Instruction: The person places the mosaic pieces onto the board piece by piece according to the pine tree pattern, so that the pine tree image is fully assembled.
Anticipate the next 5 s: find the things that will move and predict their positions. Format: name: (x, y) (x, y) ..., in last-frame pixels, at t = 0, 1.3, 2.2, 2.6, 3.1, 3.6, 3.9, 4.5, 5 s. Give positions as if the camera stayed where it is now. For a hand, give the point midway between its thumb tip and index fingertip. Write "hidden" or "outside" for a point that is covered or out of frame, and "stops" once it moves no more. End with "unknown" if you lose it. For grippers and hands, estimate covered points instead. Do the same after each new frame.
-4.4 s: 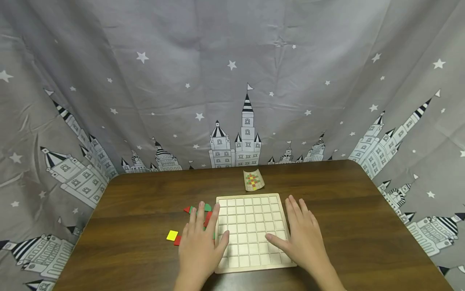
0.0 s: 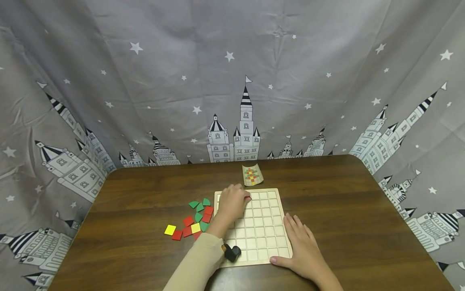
left hand: (242, 198) (243, 195) (243, 195) (242, 196) (241, 197) (241, 196) (240, 197) (217, 194) (188, 203)

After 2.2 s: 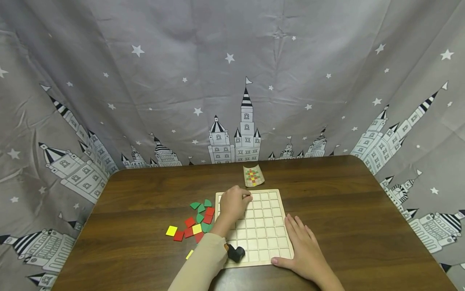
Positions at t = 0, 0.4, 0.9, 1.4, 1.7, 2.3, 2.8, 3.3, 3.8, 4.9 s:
green quarter-circle mosaic piece: (195, 205) (195, 205) (195, 205) (195, 205) (195, 205) (195, 205) (194, 207) (194, 208) (192, 204) (240, 203)
left hand: (244, 195) (243, 196) (242, 198) (242, 197) (241, 198) (218, 195) (189, 204) (187, 207) (186, 205) (233, 205)

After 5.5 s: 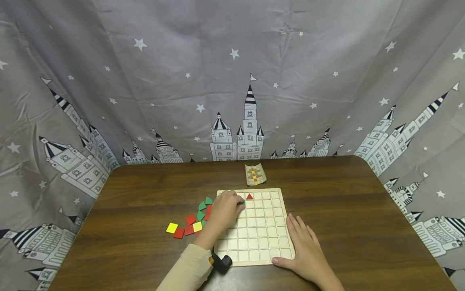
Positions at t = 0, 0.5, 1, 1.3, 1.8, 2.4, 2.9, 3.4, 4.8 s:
red square mosaic piece: (189, 230) (189, 230) (189, 230) (189, 230) (189, 230) (189, 230) (189, 229) (197, 223) (251, 204)
left hand: (236, 205) (234, 205) (231, 205) (216, 208) (183, 224) (181, 230) (182, 230) (191, 223) (242, 205)

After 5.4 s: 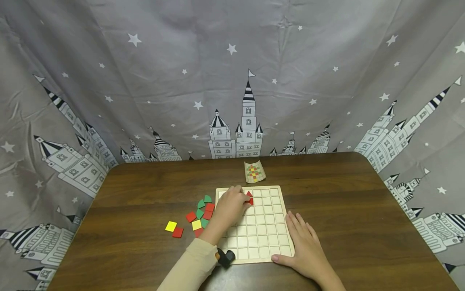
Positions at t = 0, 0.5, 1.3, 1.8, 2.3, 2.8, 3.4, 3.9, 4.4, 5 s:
left hand: (242, 202) (242, 204) (241, 204) (222, 212) (197, 203) (201, 198) (201, 200) stops

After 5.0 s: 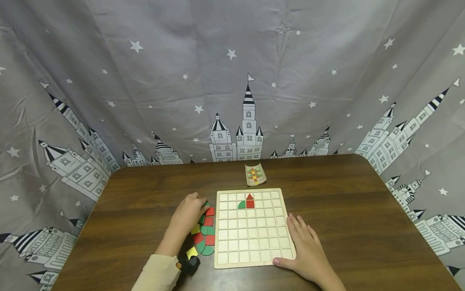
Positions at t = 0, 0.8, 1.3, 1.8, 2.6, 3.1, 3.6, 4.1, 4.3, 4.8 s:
green quarter-circle mosaic piece: (206, 205) (206, 204) (222, 202) (251, 203) (259, 205) stops
left hand: (200, 206) (200, 203) (217, 203) (246, 203) (253, 206) stops

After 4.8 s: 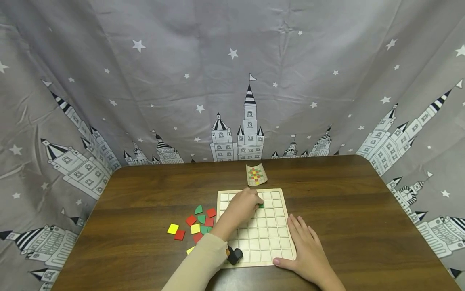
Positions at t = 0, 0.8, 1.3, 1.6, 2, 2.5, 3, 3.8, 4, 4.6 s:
green quarter-circle mosaic piece: (198, 209) hidden hidden (202, 210) (201, 207) (200, 205) (199, 203) (206, 201) (214, 201) (234, 211)
left hand: (251, 205) (223, 200) (195, 209) (196, 208) (194, 206) (195, 205) (194, 202) (200, 203) (210, 203) (229, 212)

